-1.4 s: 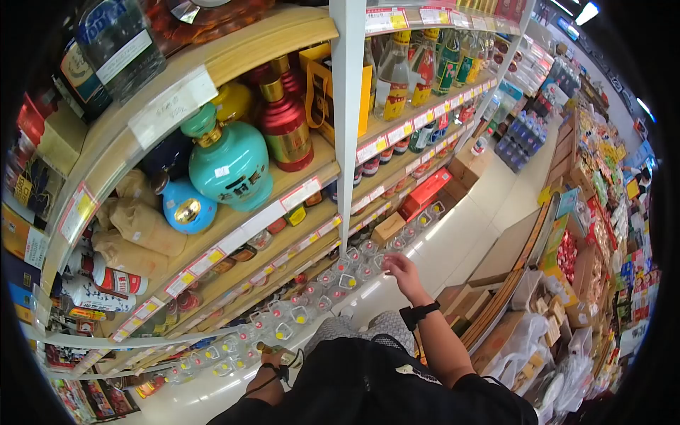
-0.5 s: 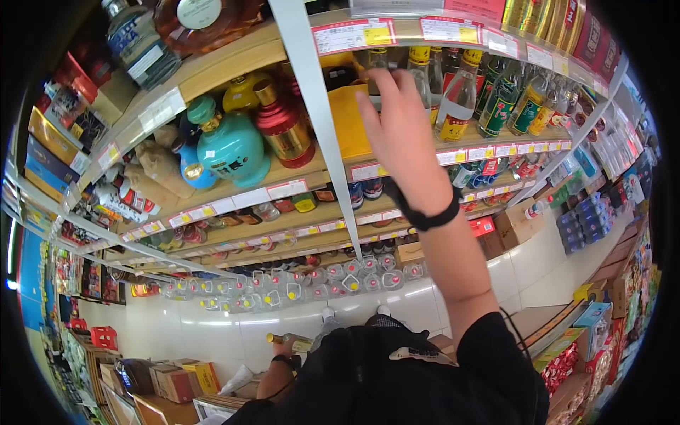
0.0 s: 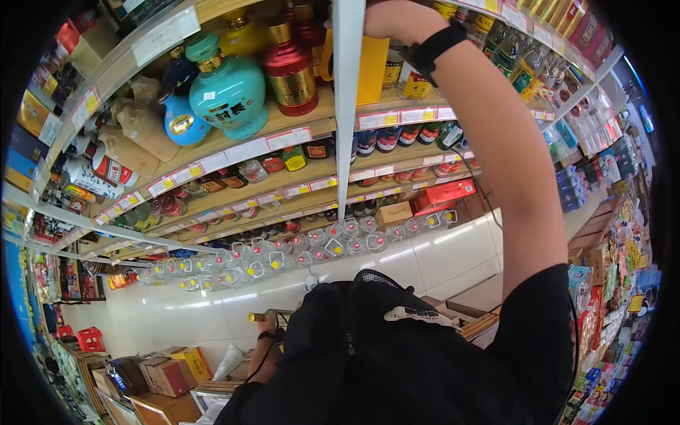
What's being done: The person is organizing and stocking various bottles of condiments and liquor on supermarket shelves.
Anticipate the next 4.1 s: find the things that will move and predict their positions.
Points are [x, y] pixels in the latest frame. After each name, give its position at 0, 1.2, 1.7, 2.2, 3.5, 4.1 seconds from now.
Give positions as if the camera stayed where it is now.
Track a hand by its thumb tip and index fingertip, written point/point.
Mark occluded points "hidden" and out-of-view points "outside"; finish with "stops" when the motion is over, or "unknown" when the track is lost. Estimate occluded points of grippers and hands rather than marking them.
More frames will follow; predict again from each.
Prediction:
yellow gift bag with bottle inside: [363, 64] [379, 45] [381, 58] [414, 89] [386, 278] [366, 272]
amber liquor bottle with gold cap: [272, 319] [267, 314] [267, 314] [267, 303] [322, 247] [311, 246]
left hand: [274, 311]/[268, 311] [268, 307]/[265, 308] [269, 308]/[267, 311] [267, 300]/[257, 295] [332, 229]/[330, 223] [319, 242]/[321, 227]
right hand: [339, 23]/[339, 15] [352, 7]/[352, 8] [372, 27]/[368, 15] [421, 61]/[418, 48] [409, 254]/[402, 247] [376, 243]/[362, 236]

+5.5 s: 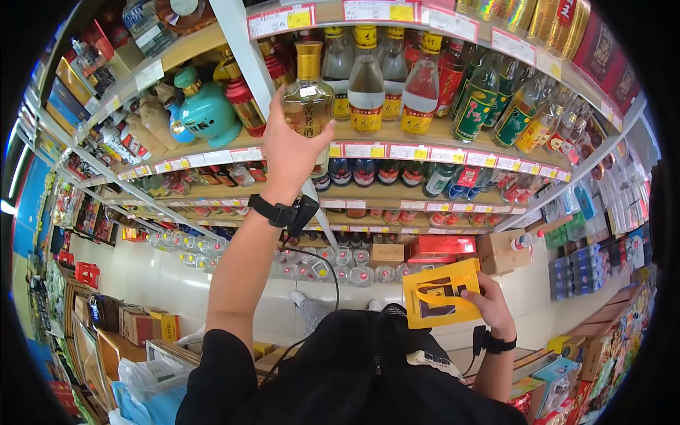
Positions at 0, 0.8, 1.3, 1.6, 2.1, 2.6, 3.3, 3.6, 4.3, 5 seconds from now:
yellow gift bag with bottle inside: [442, 294] [444, 297] [445, 298] [443, 293] [437, 292] [434, 288] [429, 285] [427, 284] [427, 283] [418, 282]
amber liquor bottle with gold cap: [308, 112] [312, 87] [311, 82] [301, 78] [301, 81] [298, 86] [296, 78] [299, 75] [302, 73] [299, 69]
left hand: [332, 123]/[289, 88] [332, 97]/[288, 65] [332, 88]/[287, 62] [325, 87]/[277, 62] [326, 87]/[276, 65] [333, 118]/[285, 103] [315, 103]/[278, 86] [316, 105]/[288, 87] [314, 115]/[313, 99] [313, 107]/[297, 85]
right hand: [463, 296]/[463, 285] [462, 299]/[463, 290] [460, 300]/[461, 292] [458, 295]/[459, 289] [451, 294]/[454, 287] [448, 289]/[450, 282] unknown

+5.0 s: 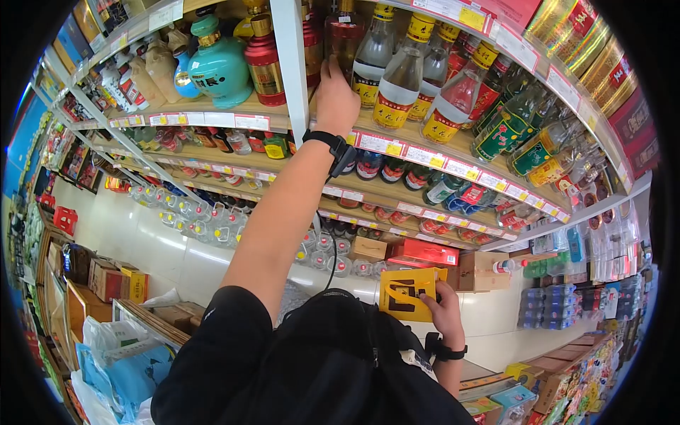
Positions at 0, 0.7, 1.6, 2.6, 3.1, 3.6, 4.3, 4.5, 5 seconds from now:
yellow gift bag with bottle inside: [411, 293] [349, 137] [306, 63] [317, 64] [318, 65] [313, 69] [316, 101] [306, 165] [272, 177]
amber liquor bottle with gold cap: [343, 40] [300, 31] stops
left hand: [343, 86]/[331, 58] [322, 197]/[318, 171] [322, 144]/[305, 97] [327, 142]/[319, 101] [323, 147]/[319, 108] [322, 149]/[323, 109] [293, 170]/[281, 112] [252, 158]/[301, 152] [244, 175]/[287, 166]
right hand: [423, 297]/[427, 288] [377, 135]/[383, 114] [299, 45]/[308, 33] [305, 42]/[312, 20] [303, 43]/[311, 23] [301, 51]/[311, 30] [327, 104]/[324, 71] [299, 152]/[304, 129] [262, 169]/[268, 147]

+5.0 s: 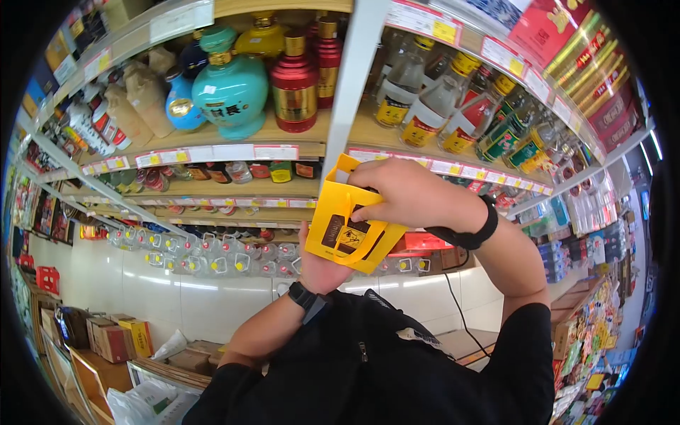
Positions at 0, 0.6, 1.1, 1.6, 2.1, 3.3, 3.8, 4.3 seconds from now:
yellow gift bag with bottle inside: [351, 221] [323, 220] [324, 224] [317, 224] [328, 225] [328, 231] [304, 237] [299, 273]
clear bottle with yellow cap and label: [435, 104] [435, 104] [435, 104] [435, 104] [435, 104] [450, 137] [444, 224] [443, 212]
left hand: [302, 218]/[347, 203] [283, 221]/[313, 208] [286, 226]/[315, 211] [283, 229]/[312, 216] [290, 224]/[319, 211] [287, 229]/[319, 215] [257, 255]/[283, 239] [258, 287]/[279, 266]
right hand: [361, 221]/[357, 197] [355, 170]/[353, 152] [391, 121]/[377, 96] [398, 123]/[383, 100] [435, 116]/[469, 111] [447, 121]/[462, 116] [425, 219]/[445, 187] [449, 197]/[451, 157]

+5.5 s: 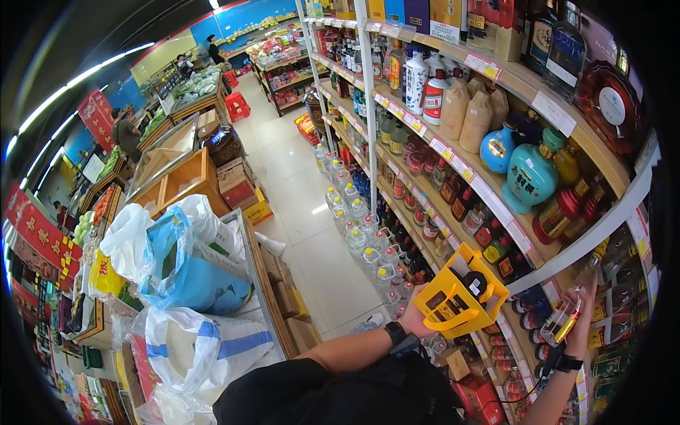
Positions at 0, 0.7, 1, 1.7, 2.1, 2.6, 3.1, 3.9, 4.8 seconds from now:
yellow gift bag with bottle inside: [460, 294] [463, 292] [468, 298] [452, 282] [452, 282] [476, 290] [499, 305] [488, 303] [494, 302]
clear bottle with yellow cap and label: [571, 301] [571, 294] [584, 301] [583, 287] [582, 293] [581, 363] [570, 405] [595, 351] [618, 337]
left hand: [428, 279]/[457, 280] [435, 280]/[461, 280] [436, 287]/[461, 289] [434, 277]/[454, 281] [436, 277]/[456, 282] [467, 288]/[483, 299] [492, 300]/[504, 311] [480, 296]/[494, 308] [483, 293]/[498, 306]
right hand: [587, 288]/[592, 271] [582, 284]/[591, 267] [585, 295]/[591, 285] [582, 280]/[593, 262] [576, 291]/[586, 278] [568, 368]/[585, 369] [563, 404]/[572, 410] [586, 348]/[600, 342] [622, 325]/[629, 329]

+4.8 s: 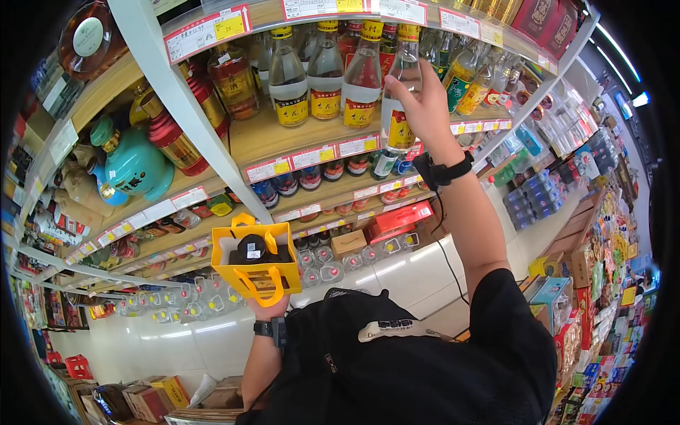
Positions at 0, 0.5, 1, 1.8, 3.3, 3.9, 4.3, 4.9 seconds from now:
yellow gift bag with bottle inside: [256, 259] [257, 265] [260, 264] [262, 264] [278, 197] [232, 126] [204, 132] [219, 124]
clear bottle with yellow cap and label: [402, 96] [401, 85] [404, 82] [398, 81] [383, 87] stops
left hand: [239, 273]/[264, 253] [241, 279]/[261, 259] [242, 278]/[262, 261] [245, 277]/[261, 261] [233, 216]/[274, 190] [229, 196]/[246, 163] [240, 183]/[241, 156] [259, 167]/[245, 153]
right hand: [390, 79]/[410, 62] [388, 72]/[420, 42] [394, 66]/[426, 42] [387, 73]/[415, 48] [277, 201]/[308, 128] [227, 111]/[251, 57] [201, 116]/[217, 71] [217, 100]/[228, 71]

